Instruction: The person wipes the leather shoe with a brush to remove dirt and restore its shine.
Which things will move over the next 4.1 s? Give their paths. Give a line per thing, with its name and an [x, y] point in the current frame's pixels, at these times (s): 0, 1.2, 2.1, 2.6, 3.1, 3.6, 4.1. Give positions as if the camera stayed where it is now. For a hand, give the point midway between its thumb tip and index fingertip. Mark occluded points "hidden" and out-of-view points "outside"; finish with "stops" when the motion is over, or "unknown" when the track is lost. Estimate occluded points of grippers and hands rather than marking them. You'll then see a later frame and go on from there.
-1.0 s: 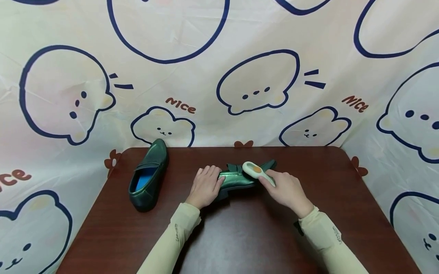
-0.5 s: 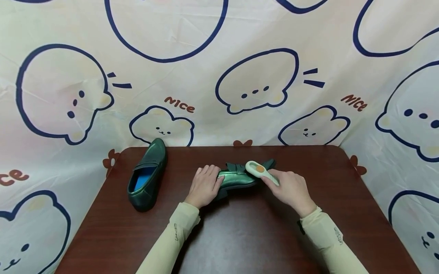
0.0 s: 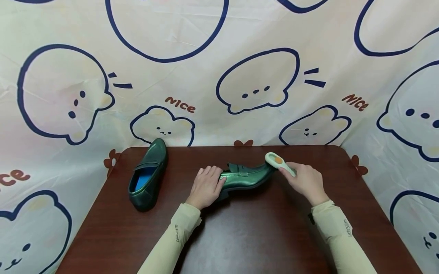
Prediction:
pale green shoe brush: [280, 163] [284, 164] [280, 161] [267, 171] [255, 174] [253, 176] [274, 171]
left hand: [220, 177] [220, 178] [228, 187] [224, 187] [231, 182] [229, 177] [229, 177]
right hand: [277, 167] [281, 168] [276, 164] [265, 174] [255, 183] [252, 187] [274, 181]

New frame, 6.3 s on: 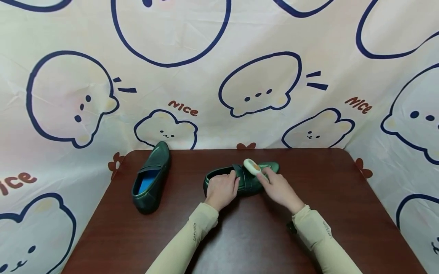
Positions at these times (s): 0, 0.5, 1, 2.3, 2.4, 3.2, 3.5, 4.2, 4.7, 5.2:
pale green shoe brush: [254, 169] [270, 167] [283, 159] [276, 162] [281, 160] [251, 162] [260, 163] [270, 158] [245, 164] [250, 166]
right hand: [254, 174] [268, 171] [281, 165] [275, 167] [280, 165] [249, 163] [257, 165] [266, 158] [242, 164] [246, 166]

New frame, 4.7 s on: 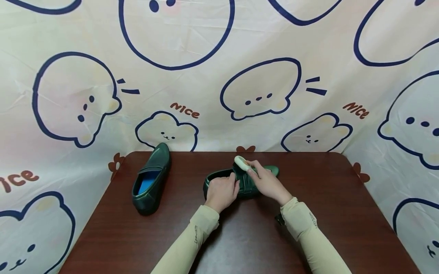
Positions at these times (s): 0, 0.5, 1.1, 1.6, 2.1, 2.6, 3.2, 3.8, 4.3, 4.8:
pale green shoe brush: [245, 166] [250, 168] [264, 167] [280, 163] [247, 172] [252, 172] [276, 172] [254, 185] [269, 181] [290, 167]
right hand: [242, 166] [246, 168] [261, 170] [277, 165] [245, 173] [250, 174] [274, 172] [253, 186] [266, 182] [286, 168]

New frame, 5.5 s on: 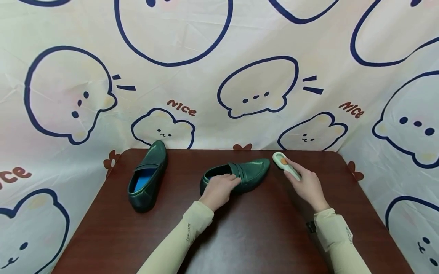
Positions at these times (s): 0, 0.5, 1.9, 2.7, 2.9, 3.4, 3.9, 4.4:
dark green leather loafer: [238, 176] [239, 172] [240, 187] [245, 182] [242, 179] [234, 174] [235, 174] [236, 172]
pale green shoe brush: [285, 165] [276, 163] [274, 171] [273, 172] [271, 170] [253, 173] [256, 173] [257, 175]
left hand: [233, 186] [234, 189] [207, 207] [206, 174] [203, 167] [198, 169] [199, 167] [198, 171]
right hand: [282, 165] [272, 164] [271, 172] [270, 172] [268, 170] [250, 174] stops

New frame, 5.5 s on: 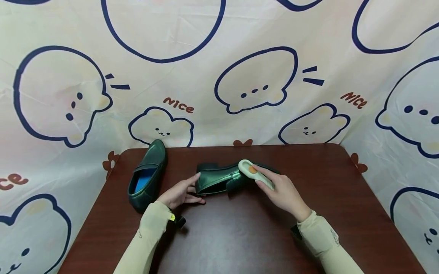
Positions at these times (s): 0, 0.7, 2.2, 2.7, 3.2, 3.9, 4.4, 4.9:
dark green leather loafer: [233, 178] [238, 174] [248, 169] [245, 172] [248, 171] [249, 169] [251, 170] [246, 172]
pale green shoe brush: [254, 173] [254, 171] [230, 166] [259, 163] [220, 166] [232, 168] [242, 170] [219, 178]
left hand: [198, 182] [207, 177] stops
right hand: [250, 174] [251, 172] [227, 167] [254, 164] [218, 168] [229, 169] [238, 171] [217, 181]

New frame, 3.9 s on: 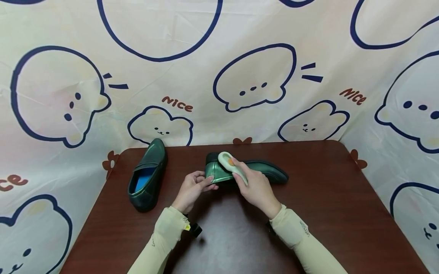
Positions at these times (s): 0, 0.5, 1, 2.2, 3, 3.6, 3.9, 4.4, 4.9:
dark green leather loafer: [248, 167] [250, 168] [245, 170] [248, 168] [241, 172] [248, 167] [248, 167] [242, 172] [249, 166]
pale green shoe brush: [232, 166] [242, 168] [218, 176] [219, 167] [249, 162] [217, 165] [221, 165] [250, 162] [224, 165]
right hand: [228, 167] [237, 169] [216, 180] [218, 170] [244, 164] [216, 166] [219, 167] [245, 163] [221, 166]

